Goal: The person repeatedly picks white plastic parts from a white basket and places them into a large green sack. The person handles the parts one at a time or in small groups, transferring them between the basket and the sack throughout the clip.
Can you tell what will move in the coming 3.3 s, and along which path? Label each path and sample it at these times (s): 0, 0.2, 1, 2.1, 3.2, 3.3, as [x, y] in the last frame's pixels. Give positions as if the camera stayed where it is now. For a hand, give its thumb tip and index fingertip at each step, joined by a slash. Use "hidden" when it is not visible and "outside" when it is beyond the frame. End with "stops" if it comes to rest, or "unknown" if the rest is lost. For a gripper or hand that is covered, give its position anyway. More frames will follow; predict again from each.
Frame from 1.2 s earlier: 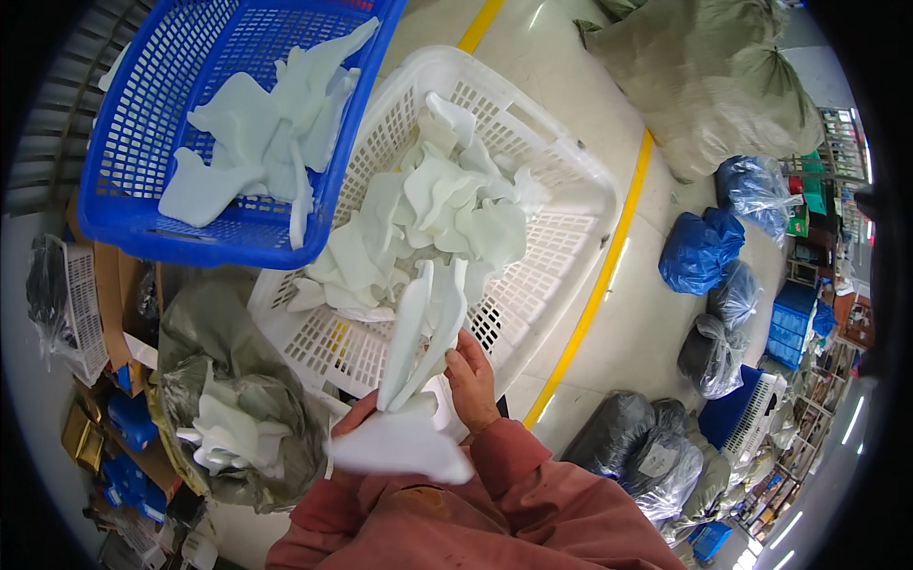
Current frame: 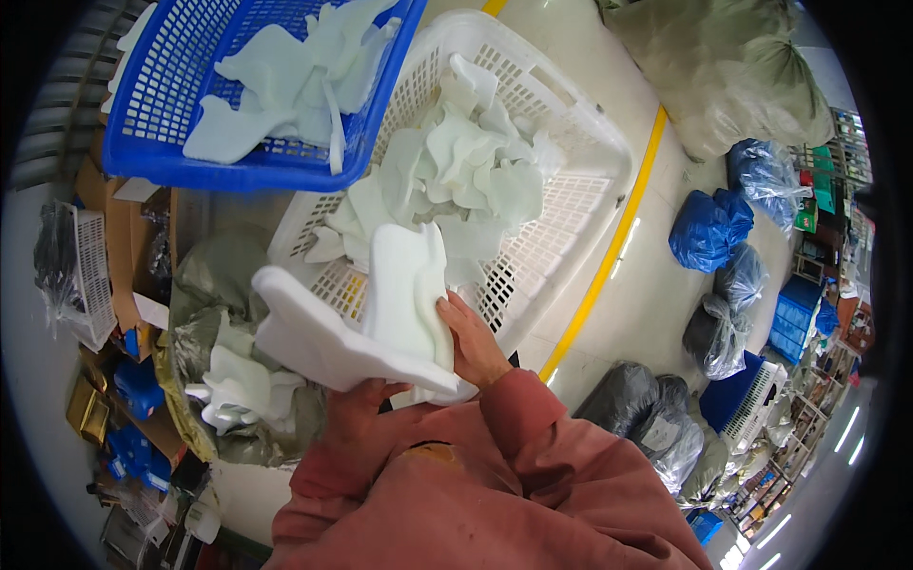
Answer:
curved white plastic part: [334, 343] [329, 331] [269, 335] [289, 366] [315, 356] [314, 356]
stack of white plastic parts: [408, 299] [407, 298] [435, 299] [359, 366] [383, 346] [384, 346]
left hand: [377, 374]/[371, 341] [368, 373]/[361, 339] [306, 392]/[305, 376] [318, 423]/[316, 426] [318, 422]/[307, 404] [317, 421]/[305, 404]
right hand: [440, 300]/[425, 285] [437, 300]/[421, 286] [462, 300]/[445, 294] [376, 354]/[348, 359] [401, 342]/[376, 343] [403, 341]/[379, 343]

